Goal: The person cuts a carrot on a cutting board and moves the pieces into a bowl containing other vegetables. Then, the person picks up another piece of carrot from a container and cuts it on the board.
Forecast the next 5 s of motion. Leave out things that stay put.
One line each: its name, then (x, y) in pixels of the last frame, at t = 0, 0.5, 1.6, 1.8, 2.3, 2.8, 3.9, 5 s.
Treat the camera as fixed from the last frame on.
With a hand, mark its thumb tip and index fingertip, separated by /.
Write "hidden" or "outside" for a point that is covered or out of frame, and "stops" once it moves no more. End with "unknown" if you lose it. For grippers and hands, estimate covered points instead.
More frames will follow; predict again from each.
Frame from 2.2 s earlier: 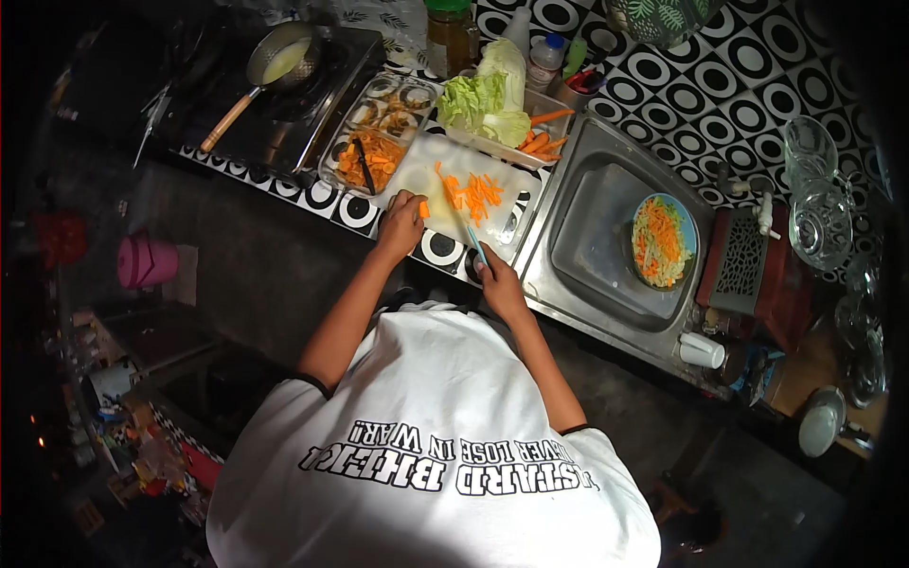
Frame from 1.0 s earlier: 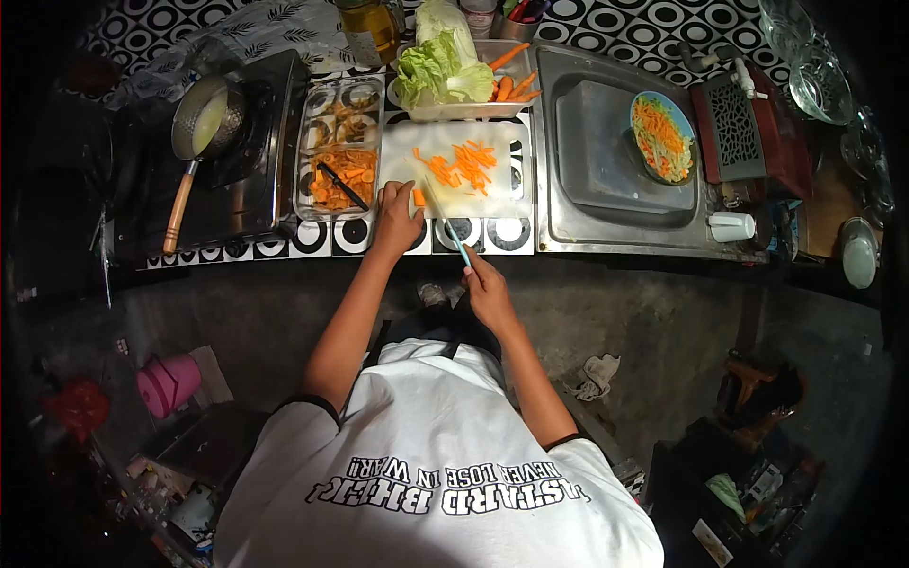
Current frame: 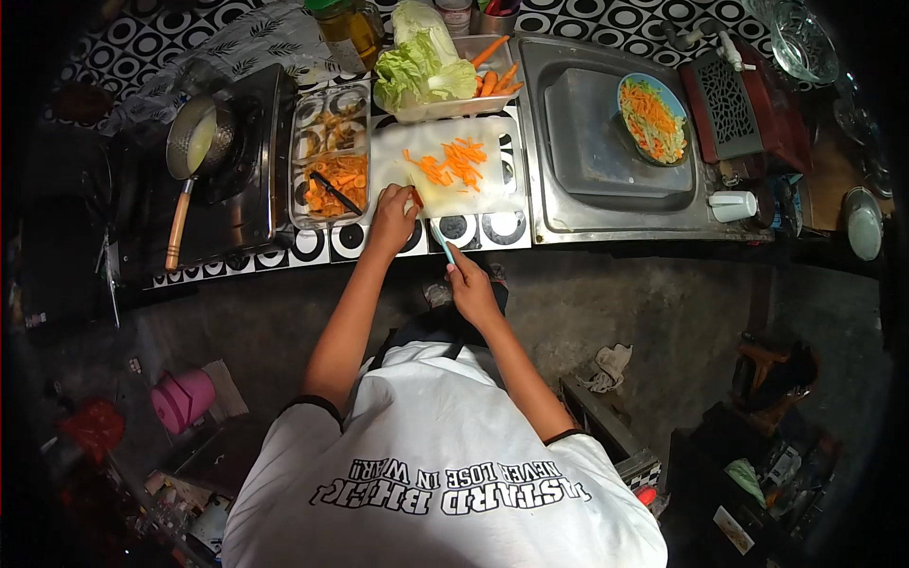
knife with light blue handle: (433, 224) (430, 222) (427, 214) (425, 215) (424, 213) (426, 213) (420, 190) (412, 186)
right hand: (450, 267)/(448, 246) (446, 263)/(446, 242) (441, 252)/(445, 255) (439, 251)/(442, 253) (440, 250)/(445, 252) (439, 246)/(448, 250) (430, 225)/(441, 232) (431, 222)/(440, 222)

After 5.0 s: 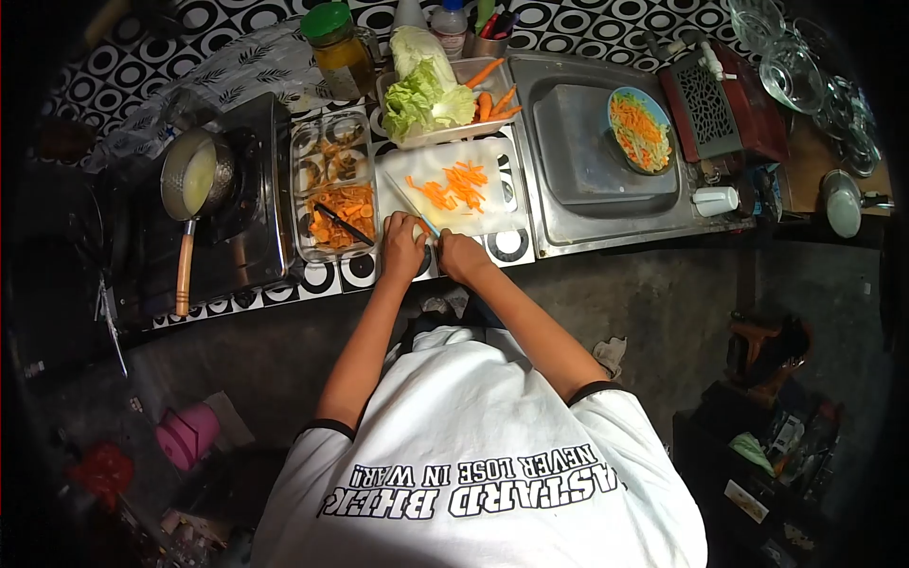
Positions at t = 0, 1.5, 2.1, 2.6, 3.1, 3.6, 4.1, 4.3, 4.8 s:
knife with light blue handle: (418, 212) (490, 217) (503, 227) (512, 225) (508, 225) (484, 234) (477, 245) (479, 249) (495, 250)
short carrot chunk: (418, 231) (436, 212) (434, 217) (440, 217) stops
left hand: (424, 237)/(419, 223) (439, 224)/(440, 214) (437, 221)/(428, 224) (442, 218)/(431, 218) (447, 225)/(442, 222) (444, 224)/(441, 227) stops
right hand: (439, 246)/(447, 245) (524, 245)/(531, 248) (541, 247)/(543, 246) (547, 246)/(553, 247) (540, 248)/(546, 250) (517, 262)/(523, 265) (497, 273)/(505, 277) (503, 280)/(510, 284) (525, 280)/(531, 282)

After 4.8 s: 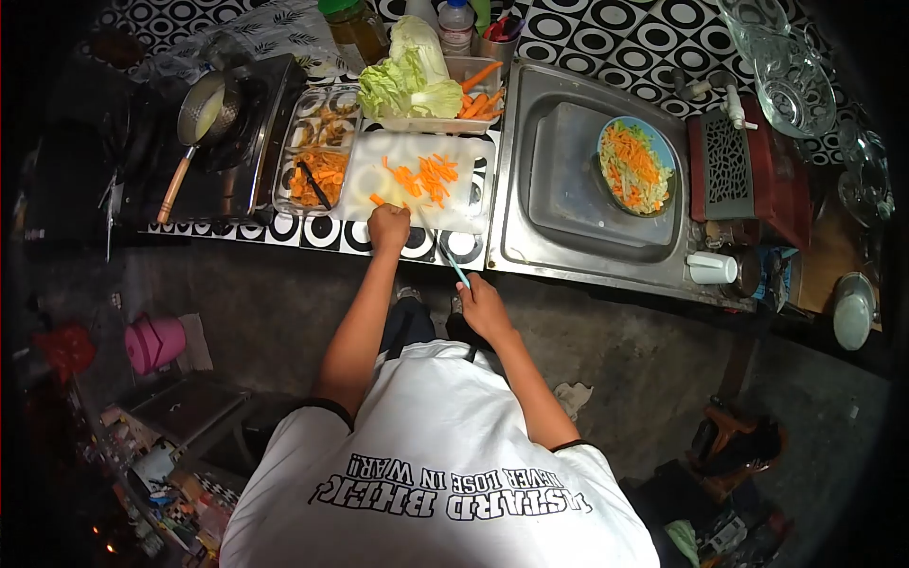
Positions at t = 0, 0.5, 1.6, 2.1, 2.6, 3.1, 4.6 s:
knife with light blue handle: (440, 246) (429, 234) (412, 189) (414, 197) (413, 215) (463, 213) (429, 234)
right hand: (461, 283)/(469, 289) (448, 266)/(455, 270) (422, 221)/(427, 220) (427, 231)/(433, 241) (432, 255)/(440, 266) (477, 247)/(480, 257) (456, 259)/(465, 264)

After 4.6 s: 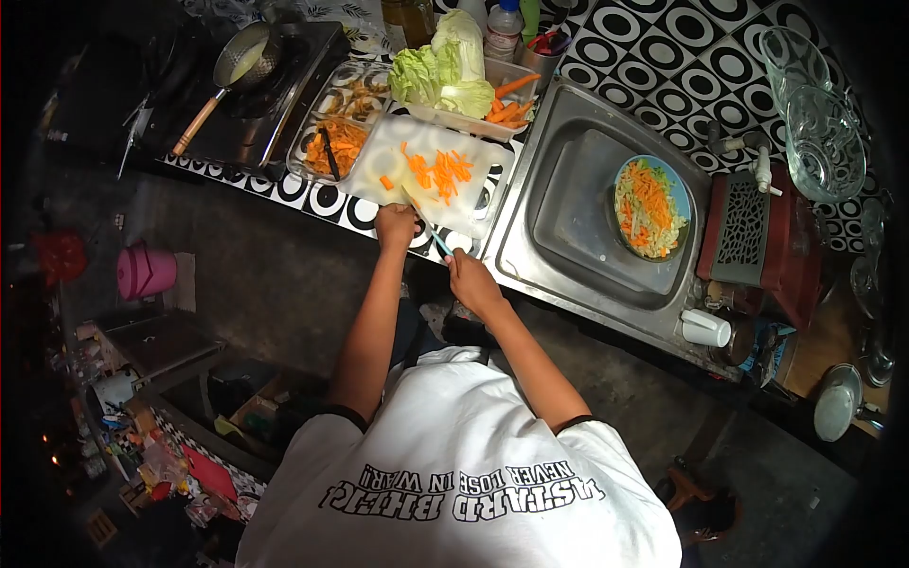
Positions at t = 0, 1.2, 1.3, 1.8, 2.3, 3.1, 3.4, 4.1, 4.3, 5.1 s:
knife with light blue handle: (429, 227) (423, 223) (423, 223) (423, 220) (422, 221) (421, 218) (420, 216) (409, 195) (413, 196) (424, 199)
right hand: (449, 258)/(457, 266) (439, 259)/(448, 267) (440, 258)/(448, 267) (440, 255)/(448, 262) (441, 254)/(449, 263) (438, 252)/(446, 259) (434, 251)/(442, 258) (421, 229)/(432, 237) (423, 227)/(433, 237) (433, 232)/(442, 243)

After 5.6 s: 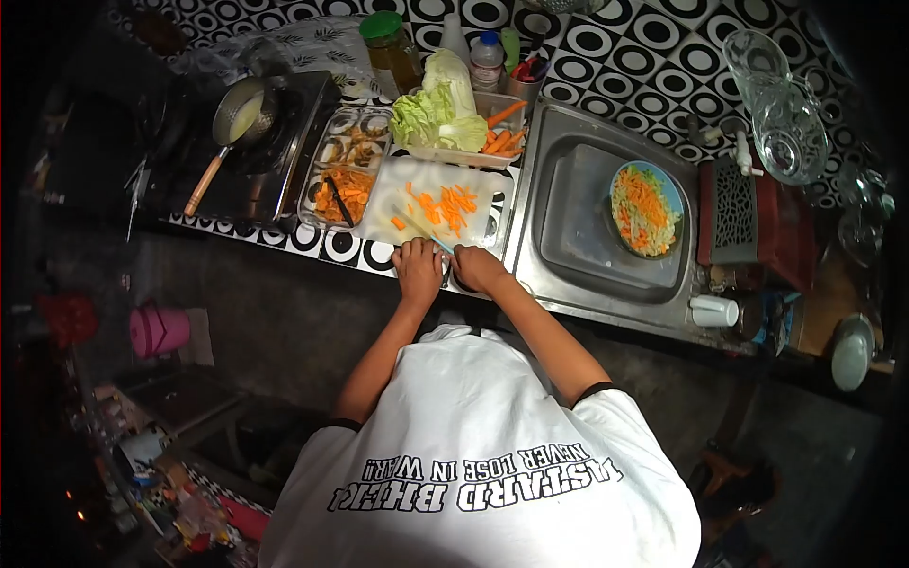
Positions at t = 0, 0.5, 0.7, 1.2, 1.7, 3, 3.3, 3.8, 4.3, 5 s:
knife with light blue handle: (426, 233) (441, 231) (444, 229) (434, 232) (444, 244) (433, 255) (433, 254) (435, 252) stops
left hand: (440, 254)/(433, 244) (442, 248)/(434, 243) (440, 247)/(432, 240) (436, 249)/(431, 241) (428, 251)/(425, 237) (419, 267)/(425, 251) stops
right hand: (448, 259)/(461, 262) (463, 257)/(474, 260) (467, 255)/(478, 258) (456, 259)/(469, 263) (461, 277)/(471, 287) (446, 289)/(456, 295) (447, 287)/(458, 293) (449, 286)/(459, 290) stops

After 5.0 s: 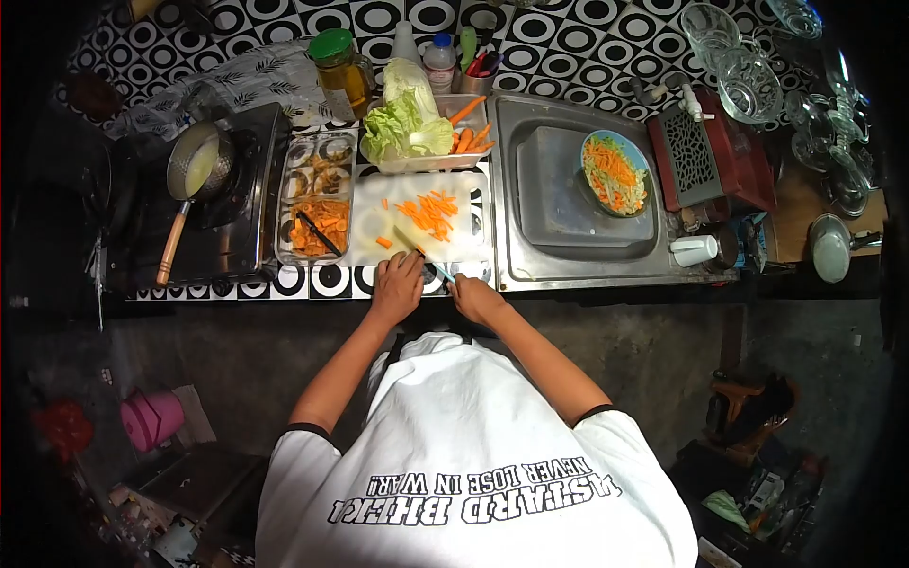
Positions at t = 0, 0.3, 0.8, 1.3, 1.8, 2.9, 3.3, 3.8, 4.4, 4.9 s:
knife with light blue handle: (426, 256) (415, 245) (432, 250) (451, 249) (431, 260) (400, 257) (400, 256) (402, 258) (442, 260) (423, 259)
small carrot slab: (384, 241) (384, 241) (384, 241) (384, 241) (385, 242) (387, 257) (389, 256) (388, 255) (399, 247) (404, 250)
left hand: (421, 281)/(422, 258) (423, 280)/(423, 256) (428, 281)/(418, 259) (404, 274)/(387, 261) (392, 253)/(377, 239) (393, 260)/(389, 246) (392, 259)/(388, 245) (393, 258)/(388, 246) (402, 251)/(394, 243) (402, 245)/(397, 251)
right hand: (450, 285)/(460, 288) (439, 272)/(451, 276) (460, 275)/(470, 275) (474, 269)/(484, 272) (456, 286)/(469, 290) (416, 285)/(426, 295) (417, 286)/(427, 293) (419, 287)/(428, 293) (457, 287)/(464, 296) (439, 290)/(446, 298)

